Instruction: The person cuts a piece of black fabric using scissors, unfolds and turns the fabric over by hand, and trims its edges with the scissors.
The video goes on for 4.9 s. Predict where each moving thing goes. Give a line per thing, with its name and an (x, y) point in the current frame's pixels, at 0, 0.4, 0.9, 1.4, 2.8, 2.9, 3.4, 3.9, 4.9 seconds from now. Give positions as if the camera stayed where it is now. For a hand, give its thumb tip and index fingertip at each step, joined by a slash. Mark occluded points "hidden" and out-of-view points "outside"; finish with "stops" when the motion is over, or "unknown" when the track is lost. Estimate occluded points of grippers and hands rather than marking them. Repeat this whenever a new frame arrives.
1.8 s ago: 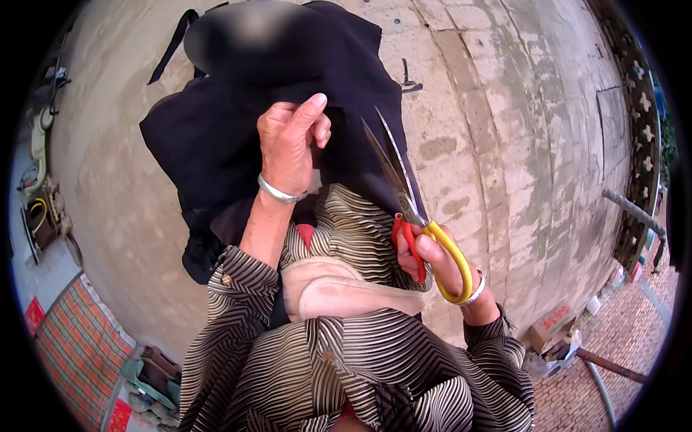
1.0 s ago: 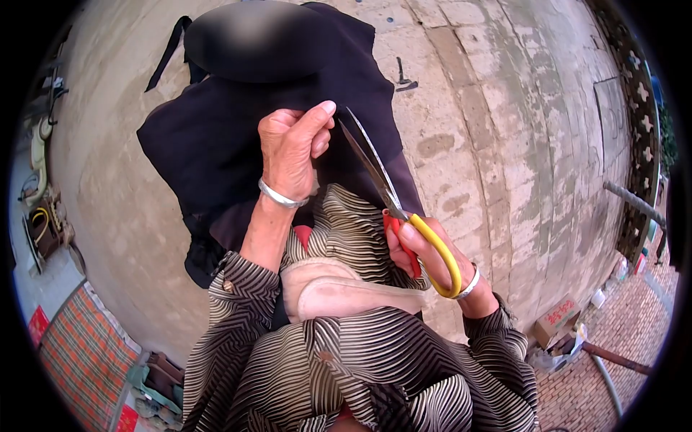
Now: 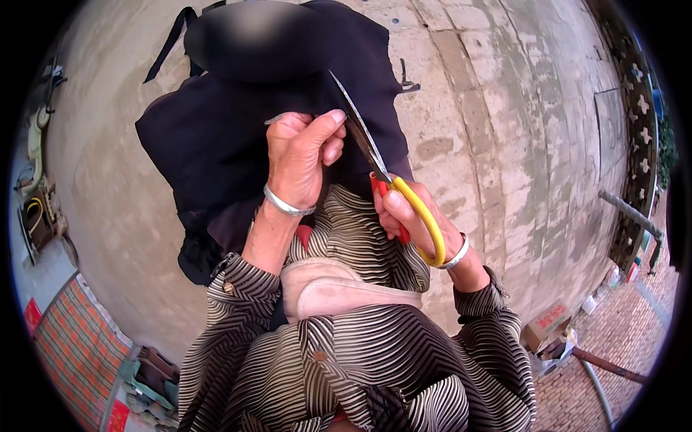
scissors with yellow and red handles: (383, 174) (382, 175) (381, 175) (378, 167) (366, 156) (366, 156) (364, 150) (361, 148) (366, 140)
large piece of black fabric: (272, 103) (275, 99) (273, 99) (268, 98) (244, 101) (243, 101) (245, 101) (239, 103) (229, 107)
left hand: (336, 111)/(340, 130) (333, 109)/(338, 130) (329, 109)/(336, 128) (329, 110)/(335, 128) (292, 112)/(286, 109) (291, 110)/(287, 114) (292, 112)/(289, 114) (285, 117)/(288, 117) (271, 116)/(270, 117)
right hand: (379, 191)/(381, 210) (372, 195)/(386, 207) (370, 196)/(390, 207) (377, 210)/(387, 207) (353, 206)/(397, 190) (353, 205)/(394, 187) (363, 212)/(394, 187) (354, 192)/(393, 179) (361, 184)/(408, 165)

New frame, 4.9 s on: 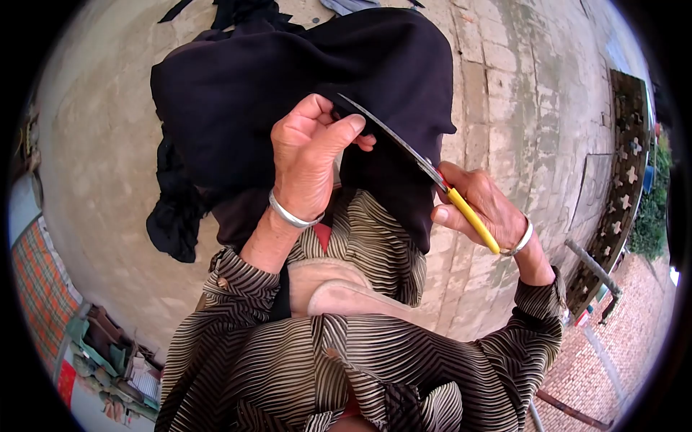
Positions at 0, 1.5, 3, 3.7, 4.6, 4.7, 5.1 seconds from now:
scissors with yellow and red handles: (430, 170) (421, 161) (418, 157) (415, 157) (415, 158) (414, 158) (409, 157)
large piece of black fabric: (309, 86) (307, 77) (301, 83) (292, 88) (289, 90) stops
left hand: (358, 118)/(354, 117) (354, 119)/(302, 78) (367, 123)/(333, 56) (361, 125)/(302, 48) (343, 115)/(306, 49) (342, 111)/(301, 51) (341, 115)/(309, 58)
right hand: (424, 212)/(454, 200) (413, 196)/(444, 199) (414, 205)/(437, 191) (407, 218)/(440, 186) (398, 199)/(445, 194) (397, 198)/(444, 192) (391, 203)/(443, 189)

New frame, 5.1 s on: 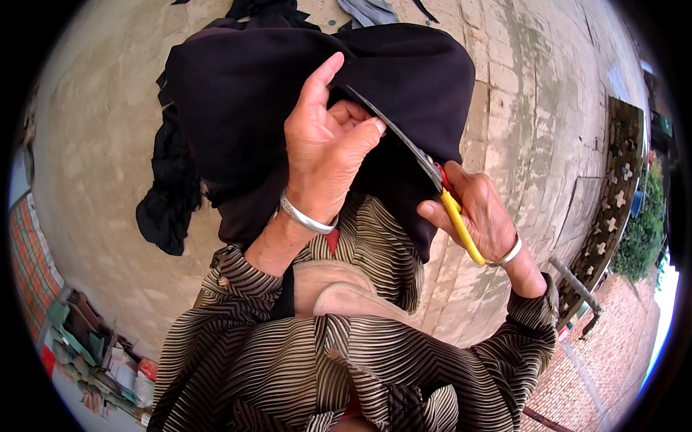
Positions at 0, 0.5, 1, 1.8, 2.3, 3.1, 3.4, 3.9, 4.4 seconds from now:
scissors with yellow and red handles: (430, 170) (430, 168) (431, 164) (430, 165) (432, 162) (422, 159) (423, 161) (418, 157) (424, 160)
left hand: (380, 124)/(351, 61) (385, 121)/(348, 52) (385, 127)/(334, 50) (372, 112)/(323, 47) (380, 116)/(324, 44) (377, 117)/(315, 40) (379, 122)/(318, 41) (381, 129)/(322, 39) (381, 130)/(313, 40)
right hand: (413, 212)/(457, 202) (415, 234)/(447, 196) (415, 203)/(456, 195) (412, 211)/(456, 196) (417, 222)/(451, 188) (407, 216)/(445, 190) (407, 204)/(448, 195) (403, 220)/(437, 185) (409, 194)/(450, 198)

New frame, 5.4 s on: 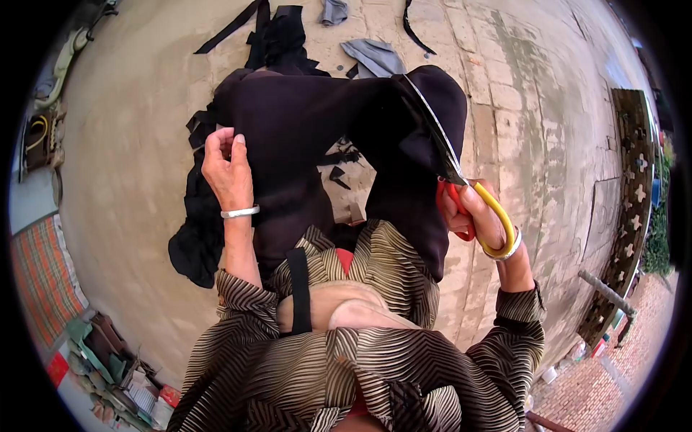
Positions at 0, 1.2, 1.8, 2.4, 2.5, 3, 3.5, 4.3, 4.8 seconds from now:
scissors with yellow and red handles: (454, 176) (436, 238) (422, 240) (420, 238) (421, 236) (422, 232) (422, 231) (417, 223) (410, 216)
large piece of black fabric: (330, 119) (356, 123) (363, 157) (365, 151) (365, 151) (362, 148) (361, 148) (355, 146) (353, 144)
left hand: (239, 136)/(232, 130) (254, 41)/(255, 20) (373, 197)/(377, 205) (381, 194)/(381, 199) (380, 195)/(381, 200) (377, 192)/(378, 200) stops
right hand: (457, 187)/(463, 214) (435, 251)/(441, 273) (418, 255)/(433, 268) (412, 282)/(433, 262) (414, 281)/(434, 264) (423, 266)/(432, 262) (412, 260)/(436, 256) (407, 255)/(436, 254) (403, 256)/(426, 247)

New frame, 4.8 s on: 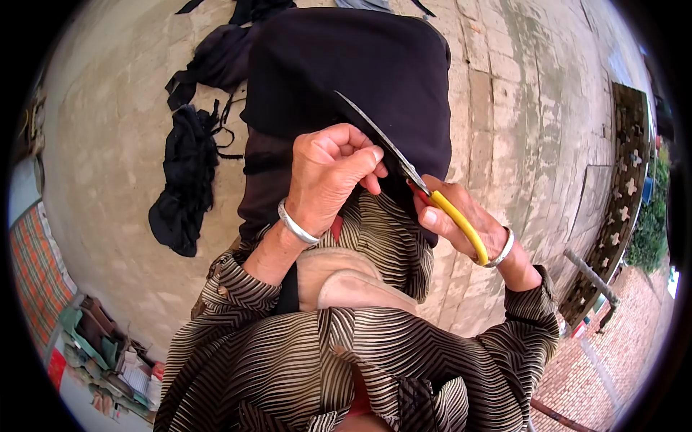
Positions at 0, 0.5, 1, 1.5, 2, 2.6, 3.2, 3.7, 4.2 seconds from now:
scissors with yellow and red handles: (415, 178) (414, 171) (413, 165) (401, 155) (399, 151) (398, 147) (484, 167) outside outside
large piece of black fabric: (351, 92) (349, 91) (344, 89) (341, 88) (340, 87) (341, 87) (376, 99) (370, 100) (375, 92)
left hand: (375, 149)/(376, 157) (374, 153)/(375, 163) (372, 154)/(372, 163) (371, 156)/(371, 166) (369, 157)/(368, 168) (366, 160)/(363, 172) (309, 139)/(317, 150) (362, 160)/(365, 157) (377, 147)/(378, 125)
right hand: (409, 225)/(430, 214) (405, 228)/(434, 205) (403, 199)/(434, 203) (392, 205)/(422, 195) (392, 195)/(424, 188) (388, 190)/(425, 183) (466, 206)/(484, 197) (407, 18)/(427, 7) outside

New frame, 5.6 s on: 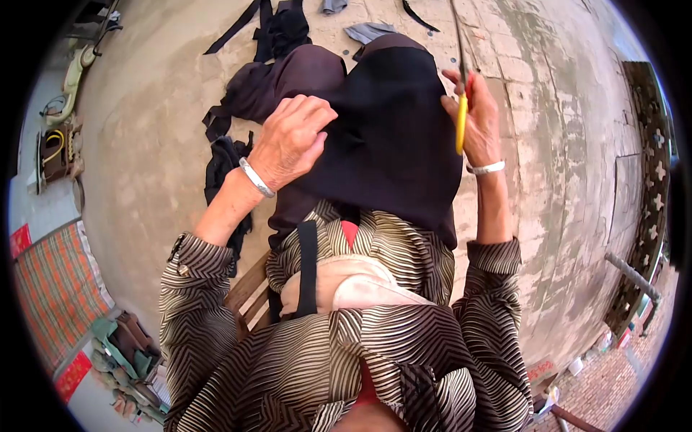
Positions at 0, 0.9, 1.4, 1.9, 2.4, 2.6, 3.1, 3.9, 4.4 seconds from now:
scissors with yellow and red handles: (463, 78) (488, 101) (431, 210) (419, 211) (419, 212) (418, 211) (415, 206) (402, 184) (405, 185)
large piece of black fabric: (384, 140) (368, 140) (370, 137) (369, 132) (371, 131) (372, 131) (371, 131) (370, 130) (365, 131)
left hand: (320, 135)/(331, 115) (344, 152)/(344, 130) (367, 139)/(367, 128) (355, 118)/(359, 117) (362, 122)/(364, 123) (366, 126)/(367, 125) (365, 129)/(365, 126) (366, 133)/(367, 134) (368, 132)/(373, 133)
right hand: (447, 100)/(454, 74) (456, 119)/(463, 117) (432, 231)/(430, 253) (420, 225)/(426, 256) (417, 229)/(425, 256) (415, 228)/(425, 256) (413, 225)/(423, 250) (393, 216)/(409, 220) (392, 206)/(413, 221)

